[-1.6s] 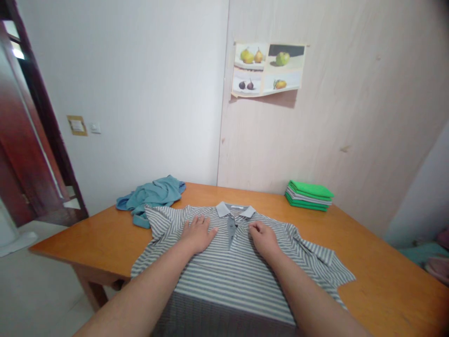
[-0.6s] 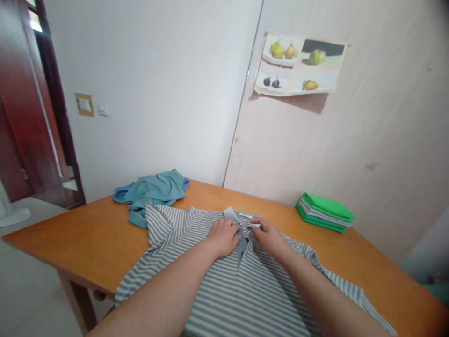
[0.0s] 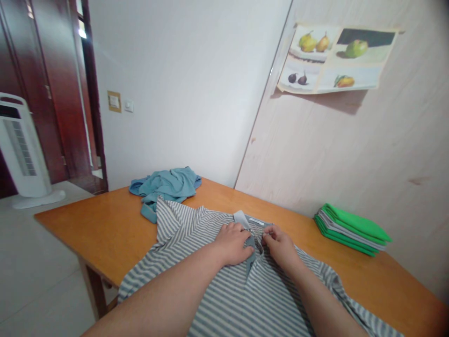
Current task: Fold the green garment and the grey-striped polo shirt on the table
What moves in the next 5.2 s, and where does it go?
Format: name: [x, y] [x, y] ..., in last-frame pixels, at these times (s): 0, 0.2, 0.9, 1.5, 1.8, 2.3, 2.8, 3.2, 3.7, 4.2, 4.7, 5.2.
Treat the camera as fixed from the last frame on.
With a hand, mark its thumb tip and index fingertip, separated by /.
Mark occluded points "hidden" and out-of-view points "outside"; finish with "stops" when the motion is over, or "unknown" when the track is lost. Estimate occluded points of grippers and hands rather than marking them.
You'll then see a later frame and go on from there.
grey-striped polo shirt: [246, 288] [246, 286] [246, 287] [245, 287] [245, 287] [245, 293] [246, 294] stops
left hand: [254, 249]/[250, 240] [254, 249]/[250, 241] [250, 247]/[247, 240] [255, 257]/[255, 247] [254, 259]/[253, 246] [254, 259]/[252, 245] [245, 249]/[247, 245] [248, 261]/[248, 260] [255, 266]/[252, 261] [246, 264]/[252, 265] [248, 266]/[251, 267] [250, 266]/[252, 267]
right hand: [264, 236]/[263, 237] [265, 229]/[265, 230] [258, 244]/[254, 232] [257, 244]/[250, 237] [258, 242]/[255, 234] [268, 242]/[266, 243] [262, 267]/[259, 267] [262, 268]/[261, 269] [255, 255]/[263, 271] [256, 260]/[262, 270] [255, 258]/[264, 272] [256, 263]/[263, 273]

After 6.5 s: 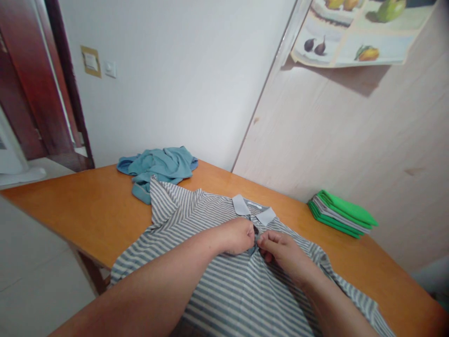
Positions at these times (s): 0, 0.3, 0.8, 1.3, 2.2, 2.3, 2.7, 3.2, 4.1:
left hand: [249, 245]/[248, 251] [250, 243]/[251, 249] [249, 241]/[253, 245] [249, 242]/[252, 242] [251, 244]/[252, 229] [250, 243]/[252, 229] [249, 241]/[249, 227] [248, 246]/[253, 232] [250, 233]/[248, 230]
right hand: [258, 242]/[261, 250] [259, 241]/[261, 251] [258, 249]/[260, 251] [256, 249]/[258, 252] [255, 247]/[258, 251] [254, 247]/[258, 251] [254, 244]/[257, 249] [256, 244]/[257, 249] [255, 235]/[254, 228]

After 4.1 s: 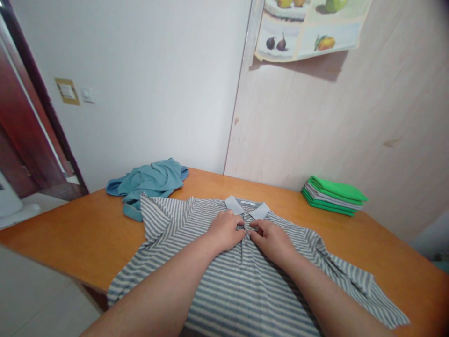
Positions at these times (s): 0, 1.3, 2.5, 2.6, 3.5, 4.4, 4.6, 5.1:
grey-striped polo shirt: [241, 276] [239, 274] [238, 271] [239, 276] [239, 276] [242, 289] [242, 289] [244, 292]
left hand: [245, 231]/[244, 228] [242, 227]/[244, 227] [243, 229]/[243, 224] [244, 234]/[244, 227] [241, 229]/[241, 234] [244, 237]/[243, 242] stops
right hand: [251, 232]/[250, 226] [249, 228]/[250, 219] [252, 230]/[251, 219] [253, 233]/[252, 222] [255, 235]/[248, 216] unknown

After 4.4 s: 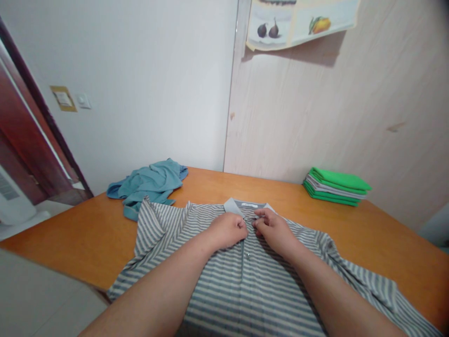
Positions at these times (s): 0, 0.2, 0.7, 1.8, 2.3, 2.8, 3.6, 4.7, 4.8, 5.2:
left hand: [244, 233]/[243, 238] [242, 233]/[243, 237] [245, 232]/[245, 238] [241, 240]/[245, 242] [243, 238]/[245, 243] [245, 238]/[246, 240] [243, 234]/[247, 236] [245, 236]/[244, 223] stops

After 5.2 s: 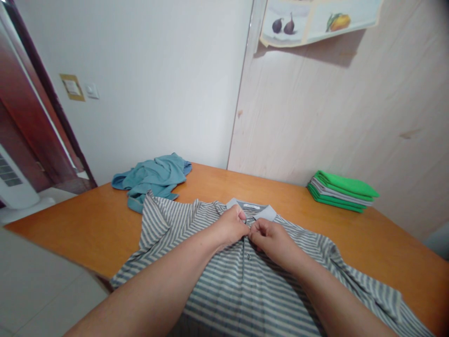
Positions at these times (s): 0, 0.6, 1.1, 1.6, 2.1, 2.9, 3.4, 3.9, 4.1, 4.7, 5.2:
grey-striped polo shirt: [245, 283] [246, 282] [246, 282] [247, 284] [247, 284] [246, 278] [242, 272] [243, 273] [244, 274] [248, 275] [248, 277]
left hand: [245, 234]/[245, 221] [249, 234]/[248, 220] [248, 233]/[247, 219] [241, 232]/[246, 224] [241, 226]/[245, 230] [243, 222]/[248, 224] [246, 221]/[246, 225] [249, 222]/[250, 221] [249, 219]/[252, 221] stops
right hand: [253, 237]/[254, 239] [254, 233]/[255, 237] [253, 230]/[254, 235] [254, 232]/[257, 237] [257, 224]/[255, 214] [259, 220]/[258, 220] [259, 220]/[256, 220] [258, 219]/[255, 220] [258, 217]/[256, 217] [259, 214]/[260, 217] [259, 215]/[262, 219]

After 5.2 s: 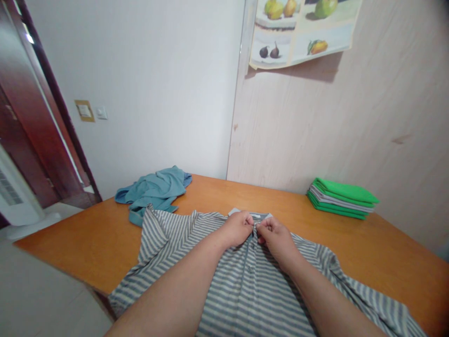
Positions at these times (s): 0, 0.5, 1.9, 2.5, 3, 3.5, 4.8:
right hand: [257, 225]/[261, 229] [256, 230]/[258, 222] [257, 228]/[257, 231] [258, 234]/[255, 235] [256, 236]/[254, 236] [256, 234]/[254, 235] [258, 228]/[259, 231]

